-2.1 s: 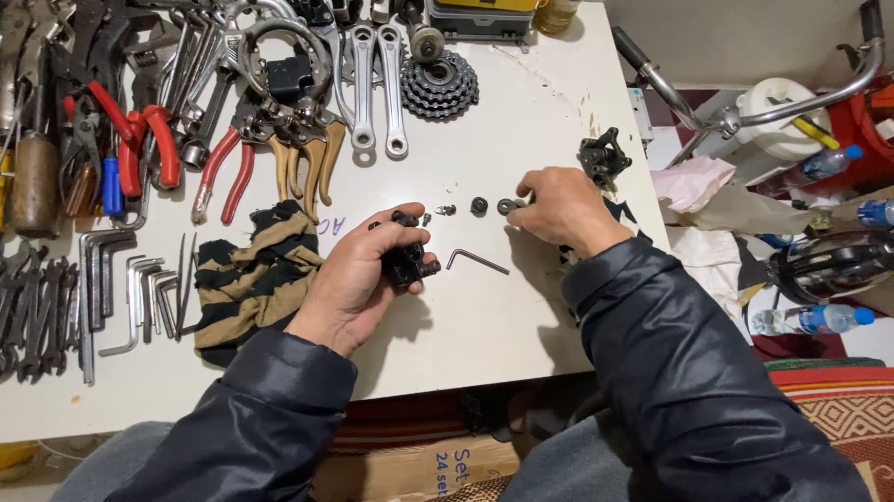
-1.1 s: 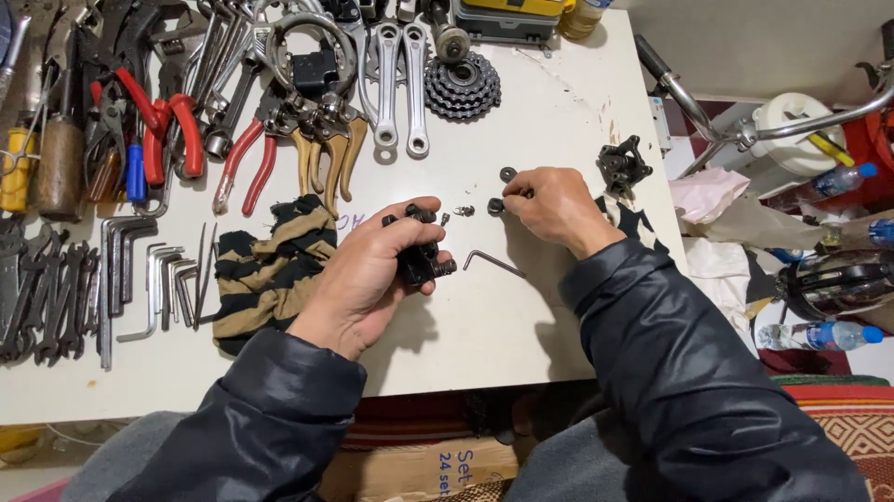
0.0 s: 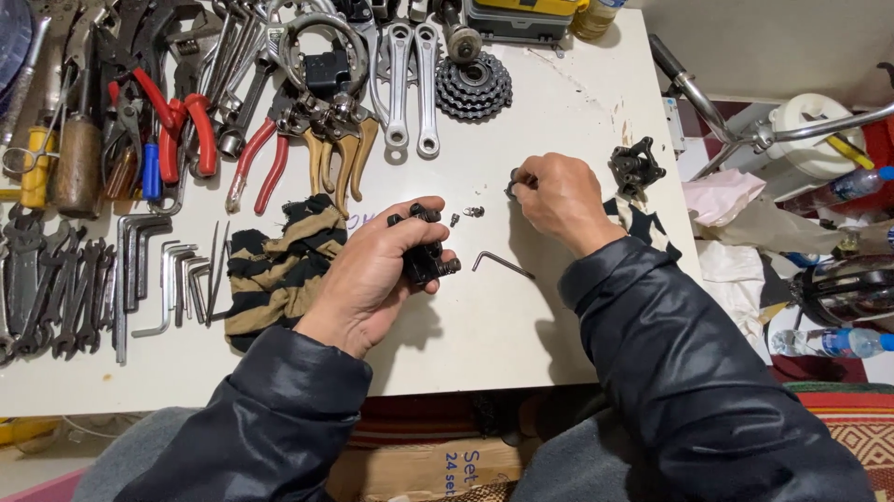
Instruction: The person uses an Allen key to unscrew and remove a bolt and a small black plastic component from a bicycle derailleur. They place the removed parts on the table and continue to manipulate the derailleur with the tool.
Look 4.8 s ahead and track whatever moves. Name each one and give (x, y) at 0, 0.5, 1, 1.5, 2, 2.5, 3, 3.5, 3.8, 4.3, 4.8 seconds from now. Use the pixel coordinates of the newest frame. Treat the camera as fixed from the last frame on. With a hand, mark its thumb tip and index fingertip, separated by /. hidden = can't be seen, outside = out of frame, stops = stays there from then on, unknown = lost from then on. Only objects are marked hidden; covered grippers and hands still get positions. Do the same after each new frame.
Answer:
black derailleur body with spring bolts: (425, 257) (423, 257) (420, 258) (421, 250) (418, 236) (438, 241) (442, 245) (412, 224) (416, 229) (412, 227) (425, 228)
small dark Allen key: (501, 261) (501, 261) (501, 261) (501, 261) (501, 261) (502, 270) (502, 281) (502, 295) (479, 297) (433, 300) (433, 300)
small silver clamp bolt: (475, 212) (474, 211) (474, 194) stops
left hand: (444, 233)/(443, 207) (442, 233)/(442, 205) (438, 233)/(438, 206) (428, 211)/(438, 196) (393, 186)/(430, 192) (419, 186)/(440, 206) (413, 183)/(456, 199) (377, 165)/(421, 183) (389, 171)/(426, 190) (385, 164)/(426, 188) (400, 164)/(440, 193)
right hand: (524, 185)/(519, 179) (479, 216)/(469, 210) (471, 195)/(463, 192) (477, 200)/(473, 199) (467, 200)/(458, 210) (468, 276)/(467, 227) (448, 287)/(455, 232) (496, 254)/(476, 242) (458, 260)/(436, 255) (453, 249)/(444, 236) (502, 262)/(501, 253)

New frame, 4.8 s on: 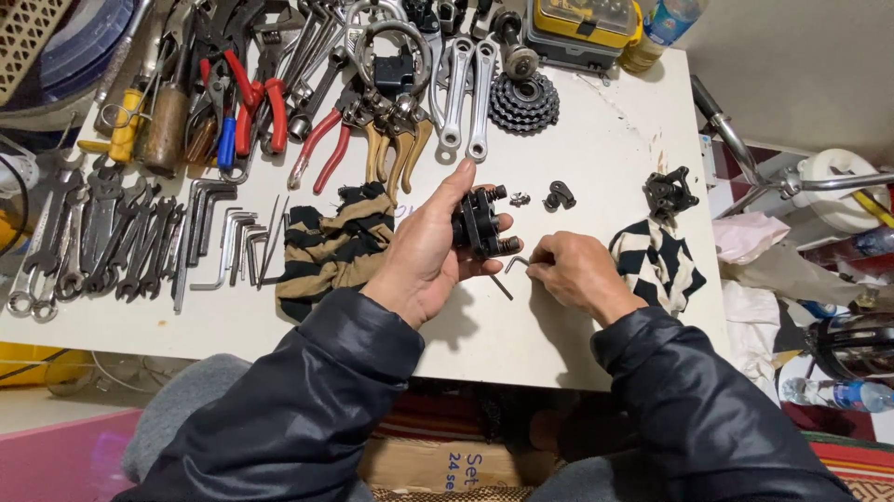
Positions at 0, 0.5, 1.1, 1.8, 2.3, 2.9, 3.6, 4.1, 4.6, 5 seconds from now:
black derailleur body with spring bolts: (479, 223) (473, 224) (470, 223) (464, 212) (474, 215) (482, 217) (479, 236) (485, 225) (496, 239) (481, 226)
larger steel Allen key: (525, 262) (528, 250) (527, 233) (533, 232) (537, 233) (538, 254) (531, 255) (547, 247) (556, 251) (537, 255)
left hand: (470, 160)/(494, 194) (466, 165)/(489, 192) (468, 171)/(486, 189) (462, 162)/(474, 168) (475, 169)/(483, 158) (485, 180)/(493, 157) (466, 173)/(499, 218) (521, 239)/(512, 206) (519, 288)/(521, 225) (514, 267)/(504, 208)
right hand: (534, 270)/(533, 262) (540, 255)/(534, 242) (529, 245)/(519, 236) (533, 241)/(519, 206) (535, 239)/(523, 217) (535, 245)/(524, 221) (531, 260)/(515, 243) (550, 253)/(544, 232) (546, 233)/(567, 182) (540, 250)/(539, 236)

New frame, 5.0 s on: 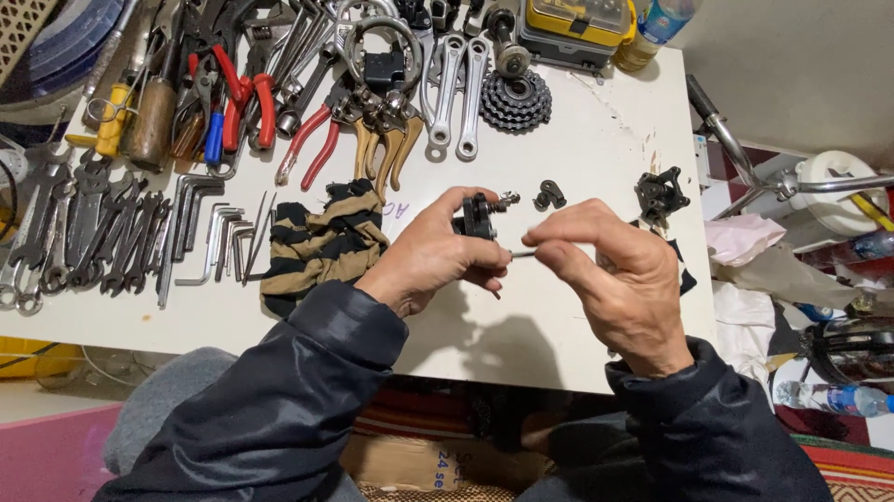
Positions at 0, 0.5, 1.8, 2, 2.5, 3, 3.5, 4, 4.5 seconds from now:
black derailleur body with spring bolts: (476, 223) (460, 199) (478, 218) (479, 224) (491, 239) (494, 243) (498, 256) (494, 271) (482, 253)
larger steel Allen key: (529, 252) (541, 244) (536, 231) (550, 212) (549, 224) (547, 219) (567, 213) (576, 230) (542, 243)
left hand: (508, 264)/(500, 205) (498, 230)/(480, 182) (480, 161)/(499, 185) (478, 164)/(505, 192) (511, 197)/(512, 185) (518, 206)/(520, 188) (513, 198)/(534, 227) (524, 216)/(520, 257) (496, 189)/(505, 236)
right hand: (533, 247)/(532, 233) (546, 295)/(548, 257) (541, 233)/(531, 223) (555, 217)/(545, 207) (546, 216)/(537, 212) (548, 221)/(538, 214) (557, 223)/(579, 165) (582, 200)/(587, 163) (541, 268)/(555, 230)

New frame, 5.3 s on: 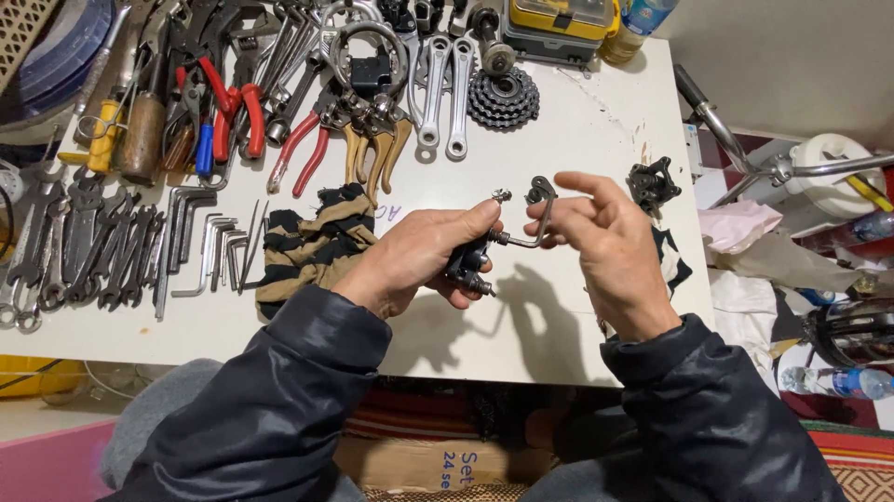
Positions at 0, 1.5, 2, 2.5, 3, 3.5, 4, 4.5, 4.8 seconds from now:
black derailleur body with spring bolts: (471, 258) (466, 238) (475, 240) (476, 247) (466, 241) (461, 234) (461, 242) (475, 251) (468, 243)
larger steel Allen key: (543, 223) (534, 234) (534, 234) (535, 237) (508, 263) (516, 264) (509, 267) (529, 248) (524, 263)
left hand: (500, 196)/(501, 241) (475, 173)/(497, 201) (491, 189)/(500, 179) (492, 188)/(507, 184) (465, 174)/(481, 211) (458, 163)/(474, 202) (468, 172)/(483, 221) (487, 191)/(491, 234) (472, 178)/(482, 226)
right hand: (547, 213)/(557, 176) (530, 233)/(524, 213) (532, 235)/(525, 223) (535, 240)/(524, 228) (514, 255)/(512, 239) (501, 309)/(515, 297) (512, 293)/(509, 266) (550, 206)/(543, 196) (546, 233)/(536, 250)

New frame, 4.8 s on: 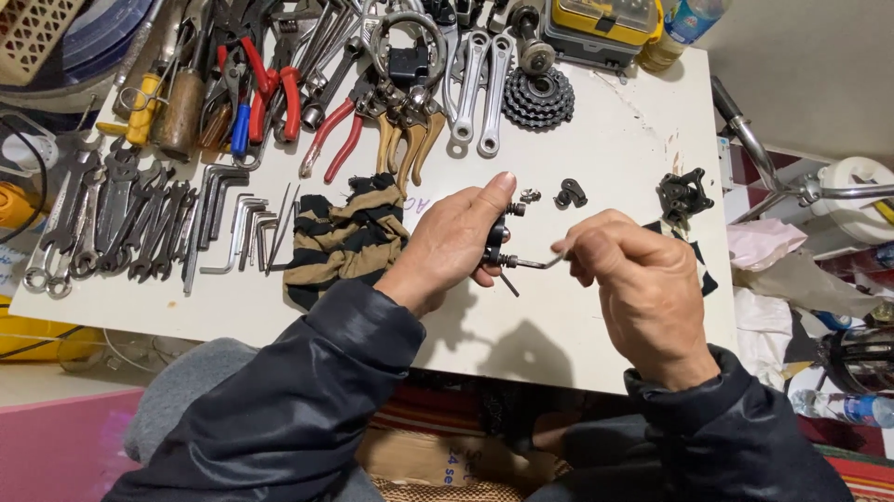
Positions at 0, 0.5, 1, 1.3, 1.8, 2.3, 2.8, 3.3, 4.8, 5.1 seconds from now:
larger steel Allen key: (553, 261) (547, 283) (545, 269) (565, 244) (560, 237) (564, 238) (559, 227) (557, 228) (549, 230) (547, 231)
left hand: (507, 172)/(510, 222) (502, 163)/(511, 211) (503, 161)/(513, 209) (495, 155)/(510, 197) (515, 172)/(525, 204) (517, 171)/(531, 208) (523, 177)/(532, 220) (517, 170)/(523, 216) (496, 169)/(512, 216) (480, 153)/(509, 204)
right hand: (579, 232)/(566, 249) (532, 314)/(540, 299) (539, 281)/(525, 280) (560, 250)/(543, 242) (558, 239)/(539, 228) (562, 237)/(544, 227) (555, 243)/(546, 226) (564, 235)/(565, 221) (541, 261)/(538, 263) (534, 282)/(554, 255)

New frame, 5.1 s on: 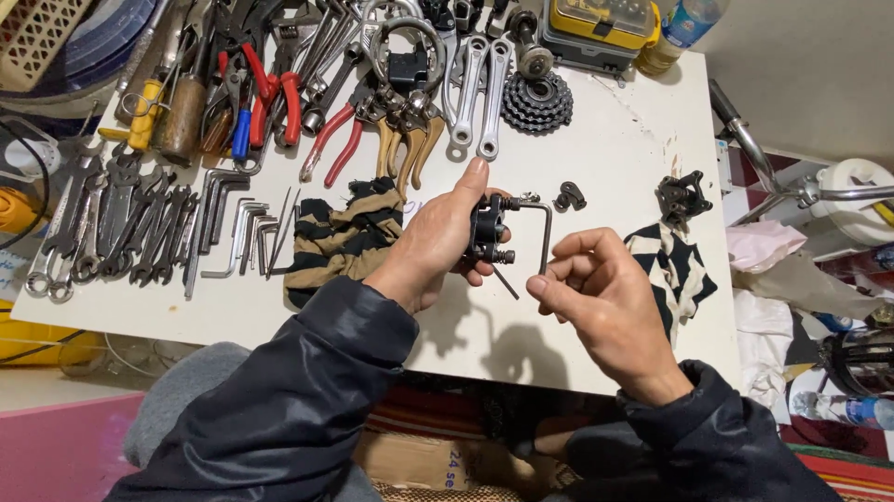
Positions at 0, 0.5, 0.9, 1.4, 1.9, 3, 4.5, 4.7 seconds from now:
black derailleur body with spring bolts: (487, 229) (497, 248) (504, 258) (497, 240) (497, 245) (502, 251) (505, 246) (505, 244)
larger steel Allen key: (546, 233) (555, 232) (576, 235) (553, 247) (563, 238) (554, 244) (562, 235) (563, 234)
left hand: (479, 156)/(509, 206) (505, 177)/(521, 226) (518, 193)/(531, 244) (496, 170)/(520, 219) (507, 175)/(519, 221) (513, 181)/(530, 235) (514, 180)/(529, 215) (513, 180)/(526, 211)
right hand: (533, 284)/(553, 256) (569, 221)/(571, 209) (582, 210)/(596, 170) (532, 294)/(567, 250) (557, 259)/(555, 251) (559, 254)/(560, 229) (585, 234)/(581, 230) (581, 231)/(582, 225)

